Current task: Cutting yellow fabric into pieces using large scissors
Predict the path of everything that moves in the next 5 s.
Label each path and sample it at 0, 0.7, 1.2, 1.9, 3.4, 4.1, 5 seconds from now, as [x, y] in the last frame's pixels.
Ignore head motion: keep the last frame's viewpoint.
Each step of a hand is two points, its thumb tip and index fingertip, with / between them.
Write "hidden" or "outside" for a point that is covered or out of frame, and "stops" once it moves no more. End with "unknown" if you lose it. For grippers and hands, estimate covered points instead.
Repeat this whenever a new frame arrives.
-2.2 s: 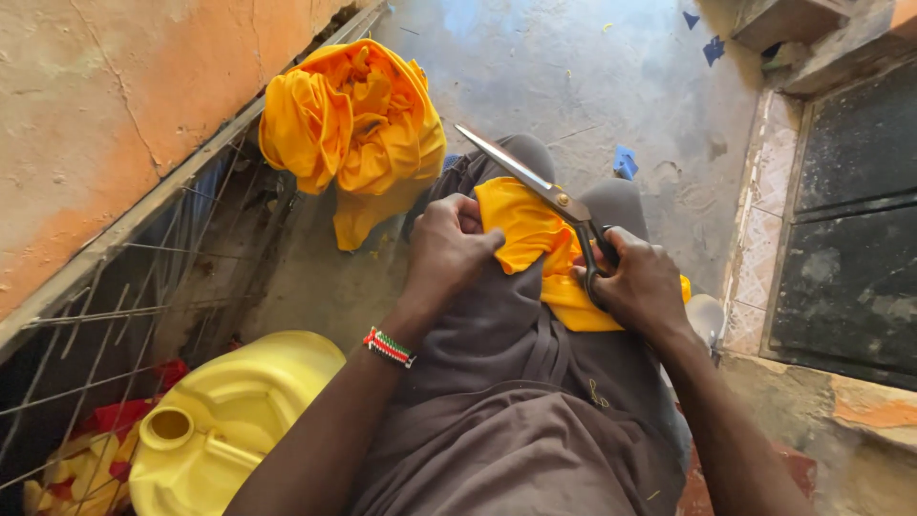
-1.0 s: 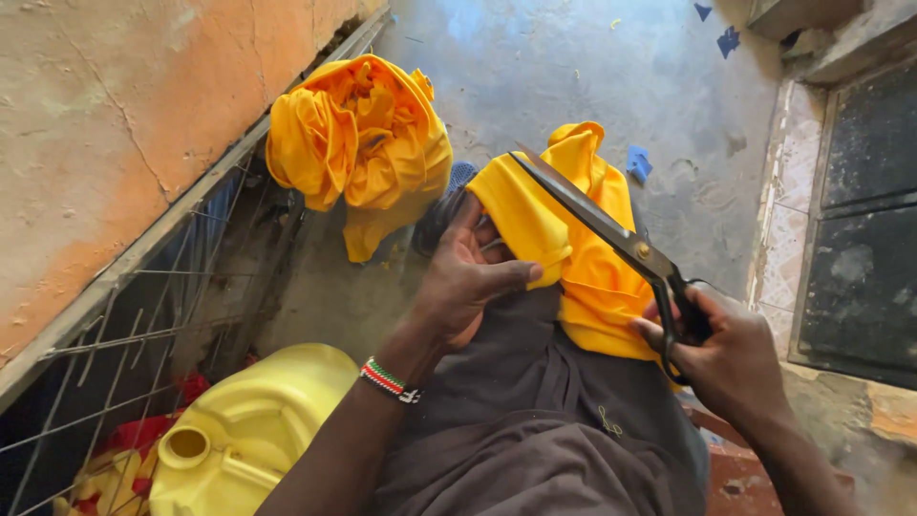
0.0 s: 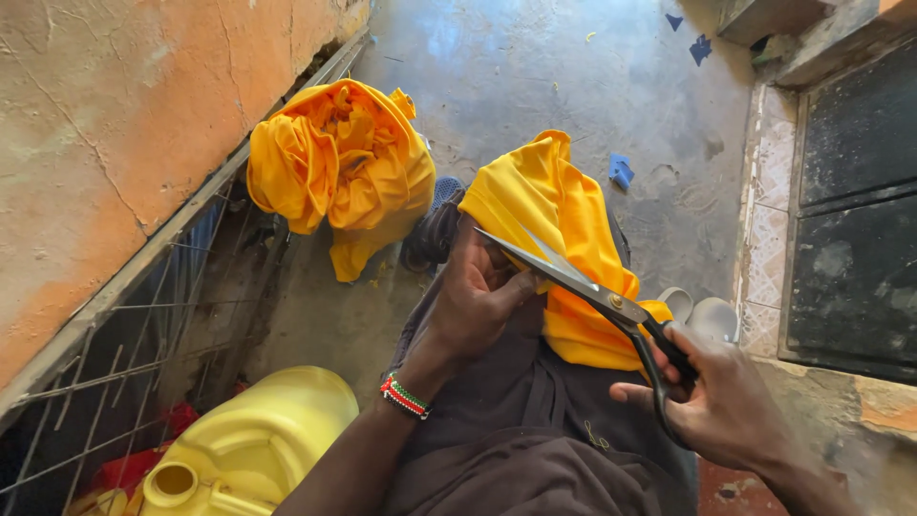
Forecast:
large black-handled scissors: [613, 301] [607, 297] [599, 295] [595, 290] stops
left hand: [547, 274]/[517, 211] [522, 254]/[513, 220] [550, 282]/[526, 219] [537, 268]/[511, 215] [505, 258]/[490, 211] [527, 273]/[499, 221] [517, 267]/[503, 221]
right hand: [614, 397]/[660, 380] [609, 385]/[668, 376] [595, 391]/[648, 369] [591, 385]/[649, 364] [591, 385]/[652, 365] [589, 375]/[616, 358] [594, 380]/[628, 367]

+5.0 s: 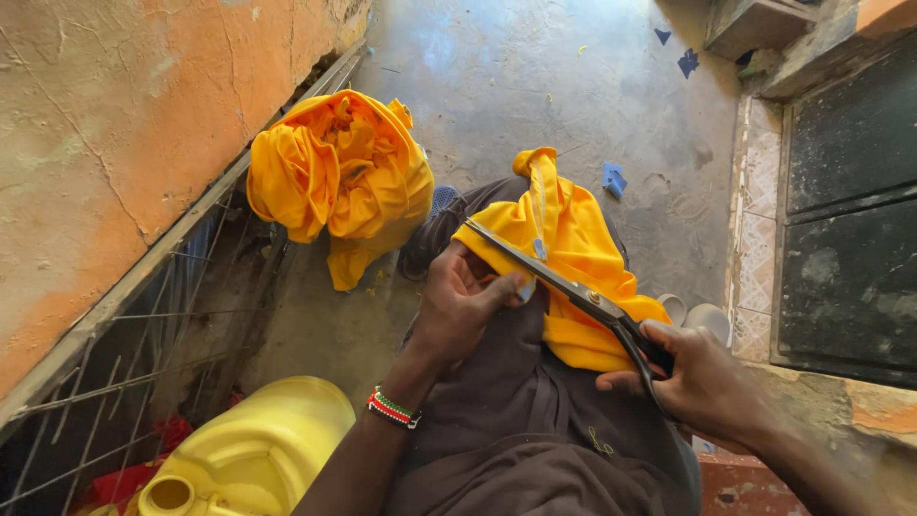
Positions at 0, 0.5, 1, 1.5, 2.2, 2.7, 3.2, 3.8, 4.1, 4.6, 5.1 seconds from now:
large black-handled scissors: [593, 300] [578, 295] [623, 263] [641, 277] [653, 244] [565, 194] [607, 180] [789, 151] [800, 161] [720, 170] [772, 187]
yellow shirt with blue stripes: [570, 255] [568, 256] [559, 260] [559, 260] [584, 305] [564, 312] [579, 315] [629, 307] [639, 318] [627, 332] [634, 345]
left hand: [523, 276]/[508, 231] [535, 285]/[506, 237] [408, 250]/[404, 235] [466, 225]/[469, 227] [607, 394]/[602, 381] [507, 256]/[519, 246] [556, 217]/[565, 206] [538, 199]/[560, 179] [544, 208]/[550, 188] [560, 250]/[561, 223] [553, 255]/[561, 251]
right hand: [598, 388]/[631, 374] [581, 390]/[634, 369] [617, 357]/[658, 327] [644, 366]/[660, 358] [628, 322]/[628, 307] [551, 278]/[558, 263] [571, 252]/[590, 253] [703, 240]/[728, 237] [703, 258]/[737, 259] [659, 262]/[684, 265] [701, 277]/[717, 276]

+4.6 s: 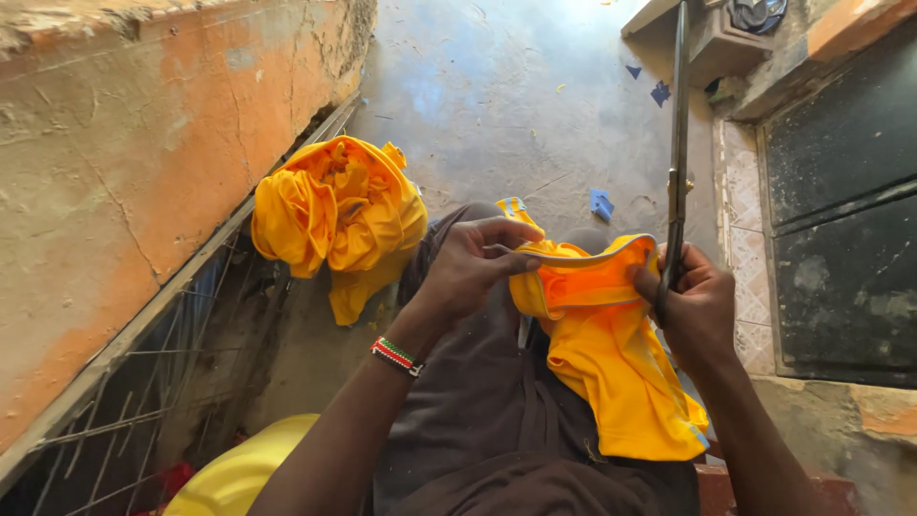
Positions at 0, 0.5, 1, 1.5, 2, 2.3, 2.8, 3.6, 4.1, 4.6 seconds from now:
large black-handled scissors: [676, 183] [725, 195] [736, 199] [736, 205] [743, 209] [715, 220] [759, 186] [591, 225] [576, 229] [571, 238]
yellow shirt with blue stripes: [609, 337] [614, 346] [622, 346] [625, 348] [625, 347] [625, 339] [636, 317] [545, 299] [539, 301] [546, 310]
left hand: [539, 263]/[539, 239] [530, 267]/[539, 264] [529, 273]/[533, 260] [519, 254]/[529, 233] [524, 270]/[527, 258] [580, 260]/[565, 247] [575, 311]/[570, 247] [404, 283]/[388, 288] [506, 303]/[510, 310] [444, 288]/[445, 287]
right hand: [633, 270]/[656, 271] [674, 281]/[689, 280] [686, 284]/[693, 280] [682, 288]/[694, 288] [690, 293]/[699, 293] [639, 306]/[677, 292] [665, 259]/[686, 241] [570, 301]/[588, 296] [557, 302]/[571, 299] [577, 305]/[599, 299]

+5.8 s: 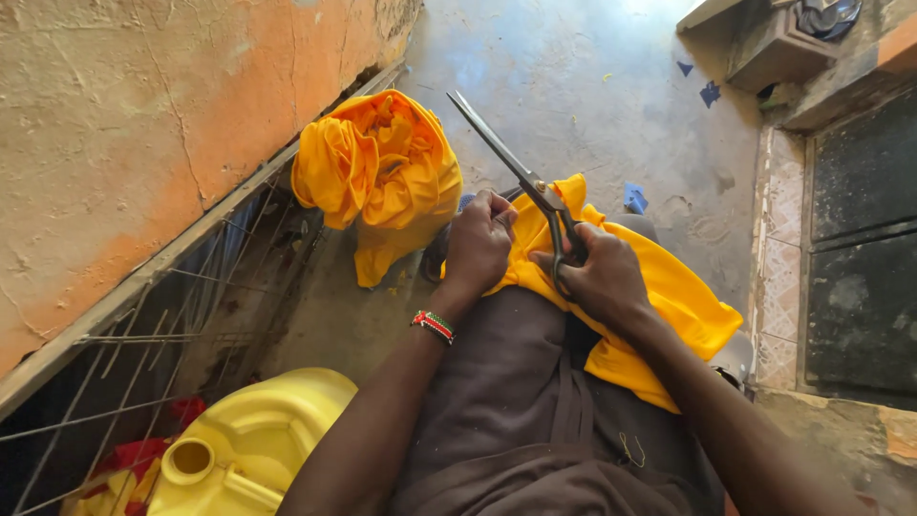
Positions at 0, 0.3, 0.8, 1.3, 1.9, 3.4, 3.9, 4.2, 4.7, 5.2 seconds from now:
large black-handled scissors: [543, 195] [596, 234] [631, 286] [620, 282] [617, 267] [589, 267] [575, 265] stops
yellow shirt with blue stripes: [616, 294] [585, 287] [597, 294] [596, 298] [582, 286] stops
left hand: [511, 209]/[511, 215] [505, 204]/[502, 218] [510, 200]/[508, 205] [512, 206]/[507, 212] [383, 311]/[385, 287] [463, 247]/[464, 240] [498, 274]/[496, 276] [469, 261]/[472, 263] [500, 266]/[486, 262] [469, 254]/[473, 262]
right hand: [530, 258]/[567, 254] [605, 314]/[655, 298] [657, 363]/[706, 332] [649, 359]/[704, 332] [628, 348]/[682, 343] [629, 336]/[639, 330] [619, 326]/[630, 322] stops

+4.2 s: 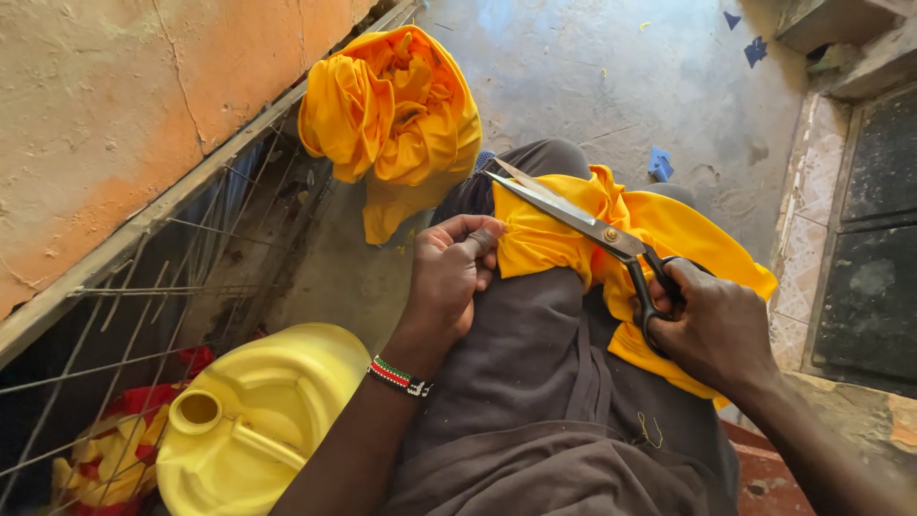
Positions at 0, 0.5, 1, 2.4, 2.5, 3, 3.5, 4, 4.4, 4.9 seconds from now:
large black-handled scissors: [610, 236] [610, 237] [610, 237] [617, 250] [616, 250] [639, 249] [655, 256] [624, 252] [616, 251] [670, 256]
left hand: [498, 227]/[501, 230] [531, 234]/[515, 228] [497, 219]/[501, 228] [488, 229]/[491, 233] [489, 228]/[491, 233] [490, 247]/[495, 232] [492, 227]/[493, 231] [486, 233]/[489, 236] [487, 233]/[489, 235] [502, 244]/[503, 242]
right hand: [652, 304]/[668, 303] [652, 305]/[667, 304] [652, 308]/[670, 307] [706, 322]/[713, 282] [699, 317]/[710, 279] [679, 320]/[735, 291] [718, 318]/[758, 295] [723, 315]/[730, 287] [720, 308]/[716, 287] [721, 321]/[783, 307]

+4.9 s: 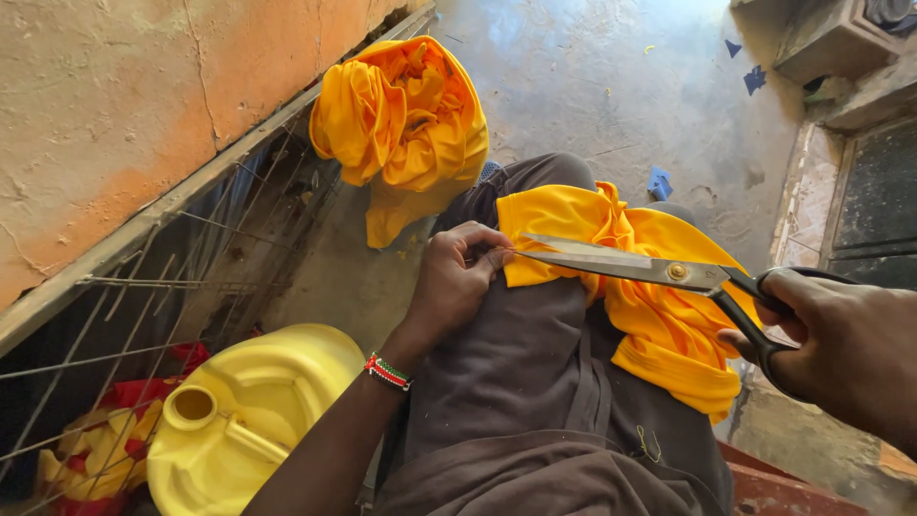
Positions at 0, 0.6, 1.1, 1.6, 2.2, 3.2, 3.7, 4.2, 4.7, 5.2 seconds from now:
large black-handled scissors: [675, 272] [658, 266] [642, 262] [628, 234] [596, 172] [705, 135] [665, 155] [662, 158] [664, 158] [669, 161]
yellow shirt with blue stripes: [623, 290] [624, 291] [621, 288] [623, 280] [639, 234] [679, 264] [691, 270] [691, 274] [697, 276] [694, 287]
left hand: [512, 253]/[513, 250] [492, 240]/[495, 246] [485, 243]/[501, 241] [440, 267]/[444, 263] [535, 235]/[518, 249] [628, 217]/[639, 188] [646, 227]/[652, 192] [641, 197]/[637, 202] [640, 211]/[631, 210] [612, 217]/[617, 221]
right hand: [723, 339]/[784, 327] [740, 341]/[771, 310] [739, 325]/[755, 300] [687, 304]/[720, 299] [567, 266]/[581, 252] [650, 211]/[665, 220] [626, 234]/[648, 233] [636, 219]/[653, 215] stops

